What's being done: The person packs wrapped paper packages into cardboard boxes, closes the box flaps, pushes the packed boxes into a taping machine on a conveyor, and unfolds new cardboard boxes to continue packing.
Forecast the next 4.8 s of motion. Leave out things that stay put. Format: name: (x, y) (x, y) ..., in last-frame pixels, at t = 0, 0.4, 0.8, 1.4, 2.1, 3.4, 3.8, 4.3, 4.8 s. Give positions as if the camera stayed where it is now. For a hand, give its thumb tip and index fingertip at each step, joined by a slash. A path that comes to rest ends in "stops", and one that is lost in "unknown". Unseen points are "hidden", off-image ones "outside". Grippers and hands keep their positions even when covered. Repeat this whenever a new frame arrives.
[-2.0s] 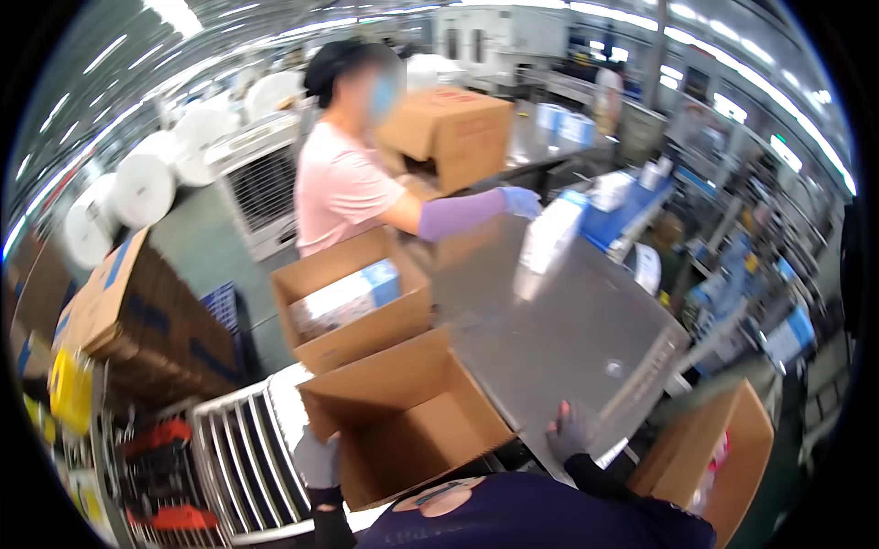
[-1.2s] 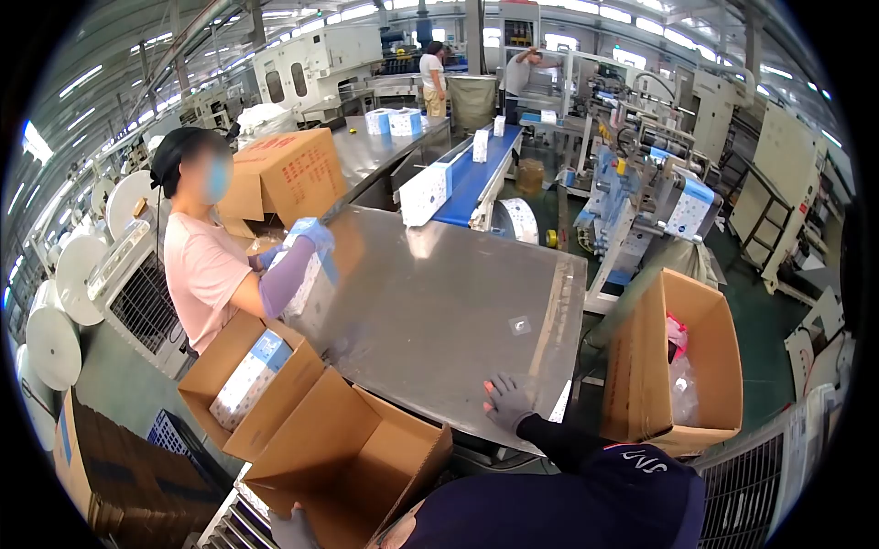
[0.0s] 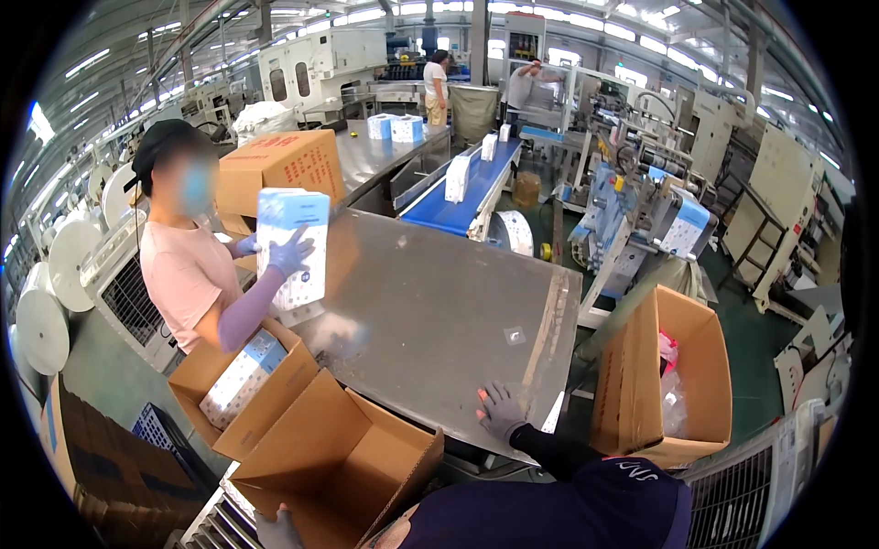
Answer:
white and blue paper package: (457, 178) (457, 178) (457, 178) (457, 178) (457, 178) (385, 286) (396, 314) (327, 464) (381, 475)
white and blue paper package: (489, 147) (489, 147) (489, 147) (489, 147) (489, 147) (388, 227) (379, 267) (300, 305) (364, 475)
left hand: (285, 503)/(268, 511) (285, 504)/(265, 510) (285, 501)/(264, 509) (285, 499)/(262, 508) (284, 506)/(265, 506) (407, 336)/(398, 309) (408, 345)/(405, 334) (337, 502)/(319, 485) (370, 504)/(357, 515)
right hand: (480, 413)/(483, 391) (479, 413)/(482, 392) (480, 414)/(482, 392) (480, 414)/(482, 391) (435, 292)/(427, 264) (386, 240)/(375, 230) (405, 291)/(403, 256) (362, 336)/(356, 287) (387, 476)/(358, 467)

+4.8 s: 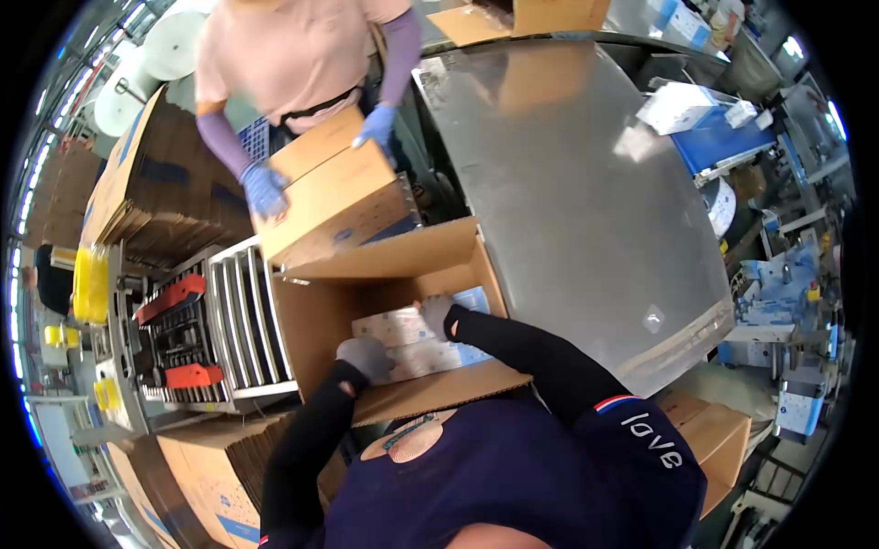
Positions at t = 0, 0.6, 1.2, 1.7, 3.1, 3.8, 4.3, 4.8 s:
white and blue paper package: (429, 357) (434, 345) (442, 345) (482, 335) hidden hidden hidden hidden
white and blue paper package: (677, 107) (637, 106) (623, 167) (608, 248) (421, 337) (419, 351) (434, 362) (445, 361)
white and blue paper package: (740, 114) (740, 114) (740, 114) (740, 114) (605, 160) (367, 237) (389, 285) (417, 291)
left hand: (395, 363)/(375, 360) (396, 345)/(377, 334) (404, 355)/(397, 332) (587, 277)/(598, 221) (401, 377)/(371, 319) (407, 371)/(403, 344) (431, 367)/(430, 351) (429, 391)/(427, 345)
right hand: (436, 333)/(418, 302) (637, 95)/(630, 74) (626, 196)/(652, 165) (621, 272)/(632, 238) (600, 167)/(628, 135) (437, 249)/(416, 211) (428, 277)/(421, 255) (424, 310)/(419, 292)

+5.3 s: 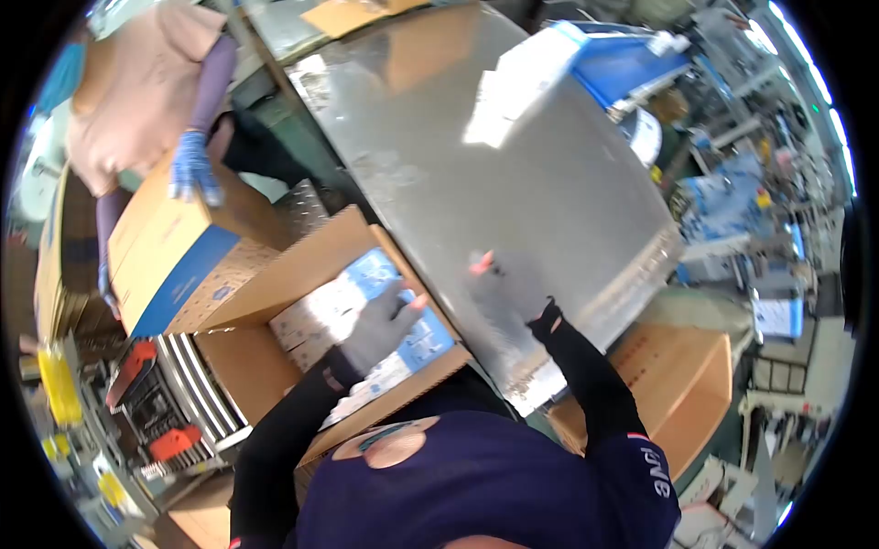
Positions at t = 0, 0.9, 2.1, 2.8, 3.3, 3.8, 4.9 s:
brown cardboard box: (330, 336) (330, 336) (330, 336) (330, 336) (330, 336) (330, 336) (184, 413)
white and blue paper package: (529, 73) (491, 91) (338, 339) (344, 296) (339, 306) (282, 367) hidden
white and blue paper package: (663, 44) (663, 44) (663, 44) (663, 44) (482, 82) (363, 272) (219, 383)
left hand: (423, 301)/(415, 295) (286, 329)/(279, 330) (352, 344)/(321, 318) (360, 320)/(336, 305) (361, 324)/(336, 309) (374, 319)/(353, 308) (183, 411)/(183, 416)
right hand: (479, 272)/(484, 268) (470, 97)/(463, 54) (364, 346)/(345, 304) (576, 134)/(587, 118) (460, 83)/(466, 50) (435, 274)/(430, 180) (238, 477)/(224, 439)

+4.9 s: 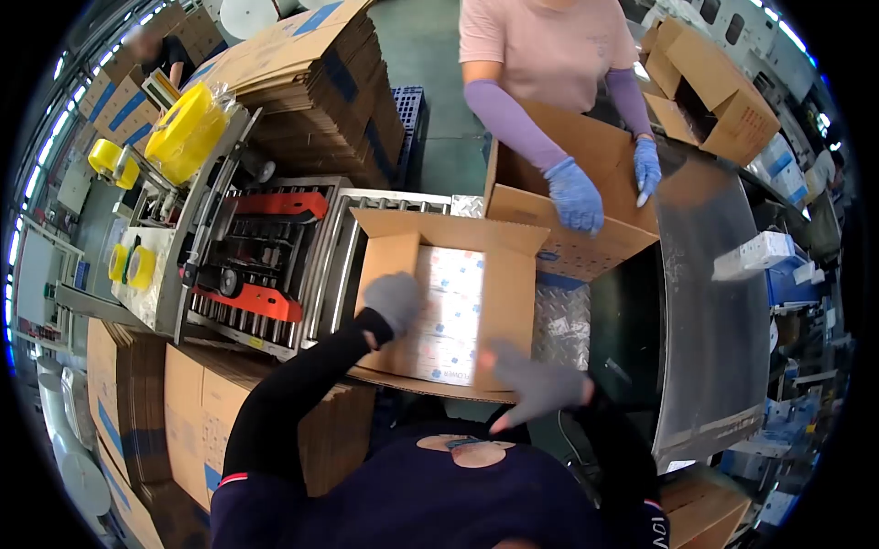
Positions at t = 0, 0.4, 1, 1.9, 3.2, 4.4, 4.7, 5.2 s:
brown cardboard box: (446, 302) (424, 309) (317, 243) (243, 258) hidden hidden hidden hidden
brown cardboard box with blue stripe: (203, 432) (203, 432) (203, 432) (256, 466) (610, 424) (626, 408) (530, 353) (660, 388)
left hand: (417, 297)/(403, 300) (367, 250)/(339, 226) (331, 243)/(310, 218) (289, 456)/(271, 443) (608, 423)/(597, 377) (661, 432)/(671, 399) (461, 311)/(441, 275) (441, 355)/(465, 363)
right hand: (499, 408)/(495, 359) (501, 312)/(538, 279) (388, 248)/(410, 238) (500, 403)/(500, 392) (693, 388)/(741, 378) (678, 403)/(680, 389) (608, 397)/(590, 392) (658, 468)/(677, 429)

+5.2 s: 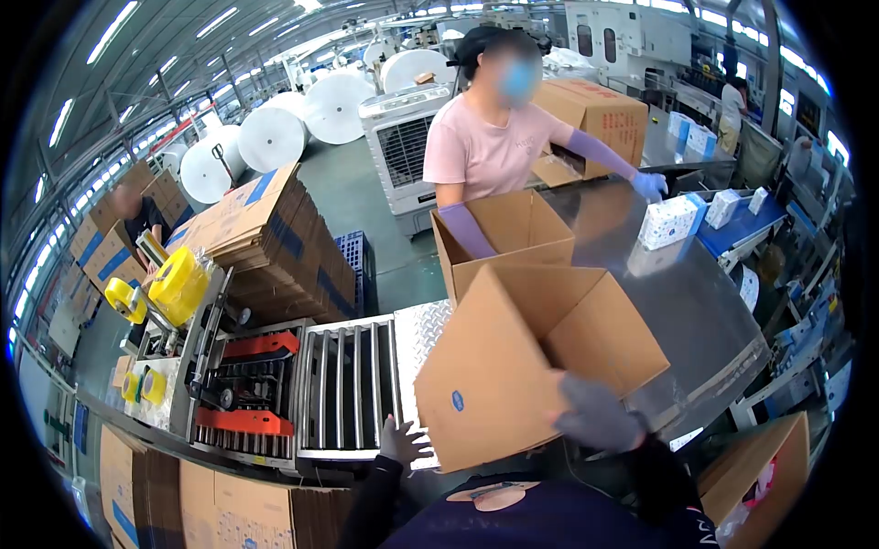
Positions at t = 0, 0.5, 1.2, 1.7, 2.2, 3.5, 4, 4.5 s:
left hand: (390, 416)/(418, 423) (427, 396)/(416, 380) (476, 370)/(474, 360) (469, 373)/(469, 357) (467, 369)/(459, 356) (480, 362)/(465, 365) stops
right hand: (550, 416)/(548, 378) (597, 356)/(623, 312) (652, 400)/(669, 384) (662, 406)/(681, 394) stops

